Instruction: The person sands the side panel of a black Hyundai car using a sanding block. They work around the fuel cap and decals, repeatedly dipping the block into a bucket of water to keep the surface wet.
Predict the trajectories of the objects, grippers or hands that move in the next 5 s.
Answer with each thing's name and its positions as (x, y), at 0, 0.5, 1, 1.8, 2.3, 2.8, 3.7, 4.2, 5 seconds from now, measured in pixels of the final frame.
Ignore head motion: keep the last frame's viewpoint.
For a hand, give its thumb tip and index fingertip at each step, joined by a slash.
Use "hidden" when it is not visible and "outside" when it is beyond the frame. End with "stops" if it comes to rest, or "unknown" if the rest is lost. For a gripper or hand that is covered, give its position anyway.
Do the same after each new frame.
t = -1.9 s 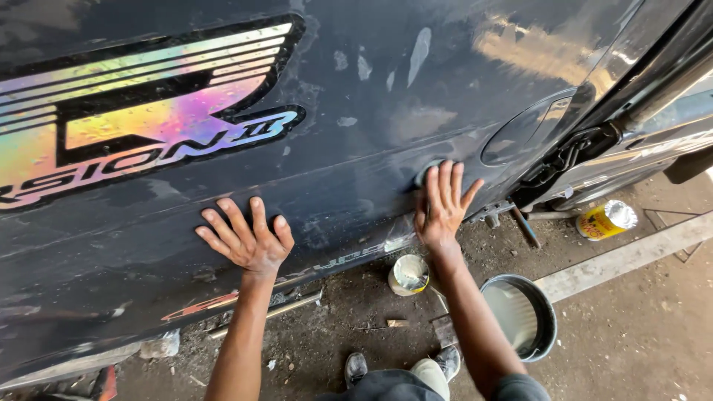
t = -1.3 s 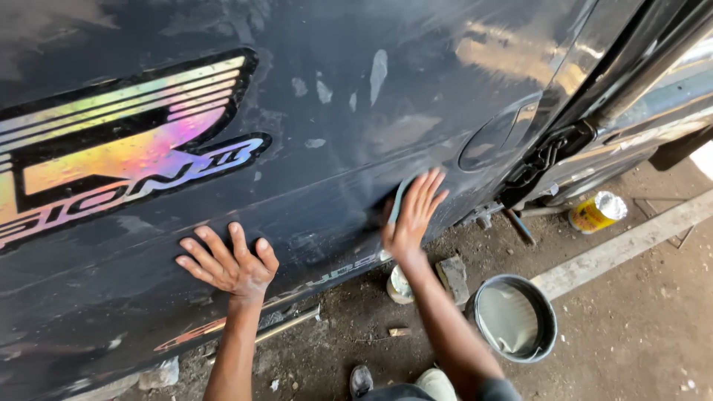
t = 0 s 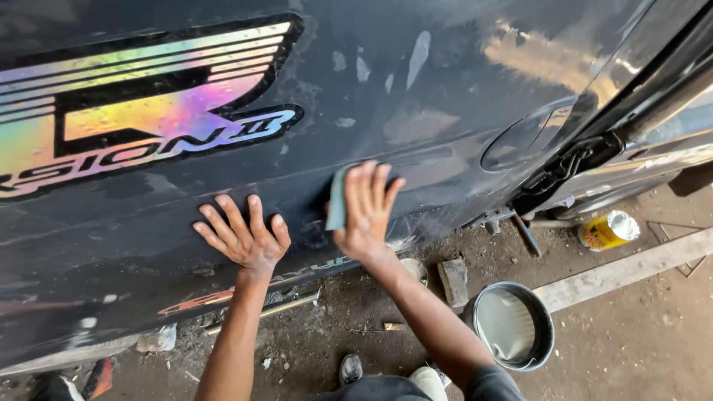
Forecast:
grey-green sandpaper block: (343, 197) (402, 195) (424, 177) (453, 184) (531, 193) (383, 224) (286, 194) (322, 179) (315, 172)
left hand: (275, 217)/(249, 193) (274, 220)/(248, 197) (274, 220)/(247, 197) (281, 217)/(238, 200) (511, 236)/(484, 185) (404, 227)/(371, 208) (314, 169)/(266, 191) (349, 154)/(297, 183) (326, 155)/(275, 178)
right hand: (364, 190)/(385, 163) (392, 207)/(398, 169) (380, 199)/(405, 171) (460, 208)/(467, 177) (537, 201)/(525, 194) (531, 162)/(521, 146) (558, 66)/(564, 48) (554, 65)/(561, 47) (553, 71)/(565, 40)

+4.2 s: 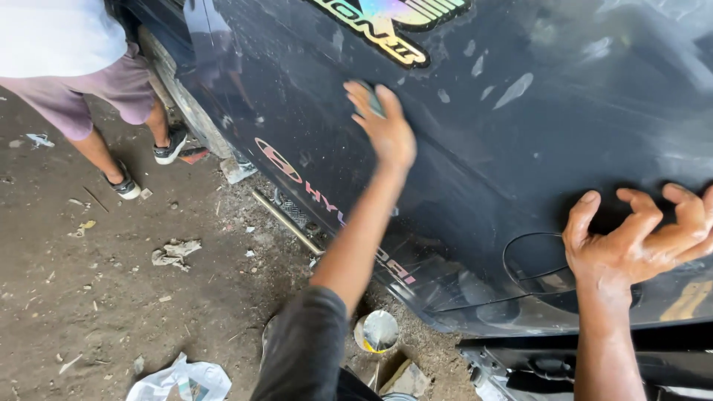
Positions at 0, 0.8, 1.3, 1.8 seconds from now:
grey-green sandpaper block: (373, 102) (373, 91) (394, 108) (442, 147)
left hand: (399, 102)/(362, 94) (384, 80)/(355, 74) (420, 107)/(381, 96) (445, 134)/(400, 117)

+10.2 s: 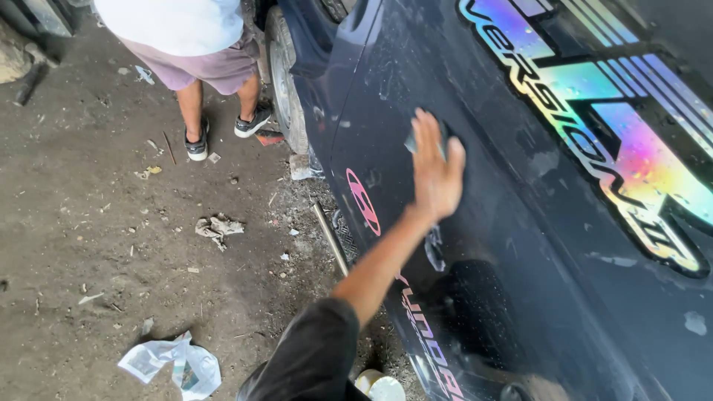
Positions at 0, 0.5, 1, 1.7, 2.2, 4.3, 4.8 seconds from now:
grey-green sandpaper block: (423, 138) (469, 199) (491, 208) (509, 211) (531, 273) hidden hidden
left hand: (458, 153)/(428, 126) (478, 188)/(449, 153) (515, 228)/(498, 182) (540, 233)/(509, 186) (561, 310)/(541, 257) outside outside

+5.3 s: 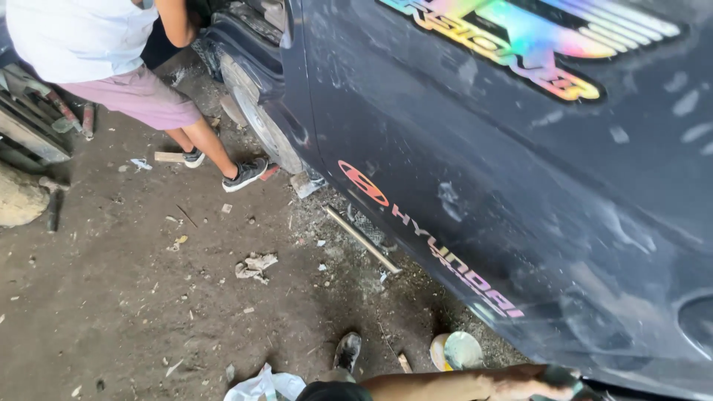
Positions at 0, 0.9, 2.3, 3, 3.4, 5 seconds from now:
grey-green sandpaper block: (563, 380) (463, 172) (431, 171) (384, 137) (361, 120) (415, 150)
left hand: (565, 400)/(560, 390) (505, 190)/(469, 160) (452, 173)/(417, 149) (422, 133)/(386, 110) (407, 127)/(376, 107) (443, 162)/(416, 130)
right hand: outside/(546, 382) (559, 131)/(578, 106) (569, 135)/(592, 110) (588, 160)/(604, 133) (598, 170)/(624, 145) (641, 189)/(671, 173)

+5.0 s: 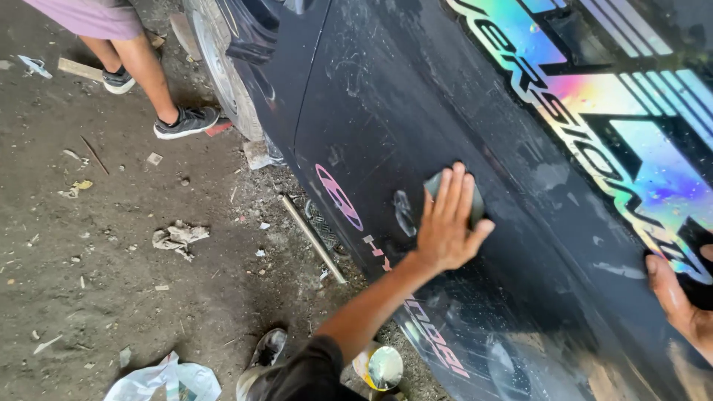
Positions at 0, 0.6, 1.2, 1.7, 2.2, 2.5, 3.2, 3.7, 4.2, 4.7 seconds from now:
grey-green sandpaper block: (452, 192) (358, 94) (430, 158) (399, 110) (379, 110) (374, 101) (365, 105) (391, 91) (366, 87) (382, 90)
left hand: (483, 215)/(458, 167) (399, 97)/(364, 76) (468, 188)/(448, 139) (445, 137)/(418, 98) (419, 110)/(386, 80) (419, 123)/(389, 91) (406, 120)/(375, 90) (435, 112)/(404, 72) (404, 95)/(367, 59) (417, 99)/(386, 57)
right hand: (664, 282)/(699, 275) (645, 271)/(688, 265) (647, 271)/(683, 259) (644, 282)/(686, 272) (640, 260)/(688, 255) (631, 263)/(677, 259) (637, 262)/(683, 258) (651, 275)/(697, 279) outside/(693, 284) (662, 292)/(692, 287)

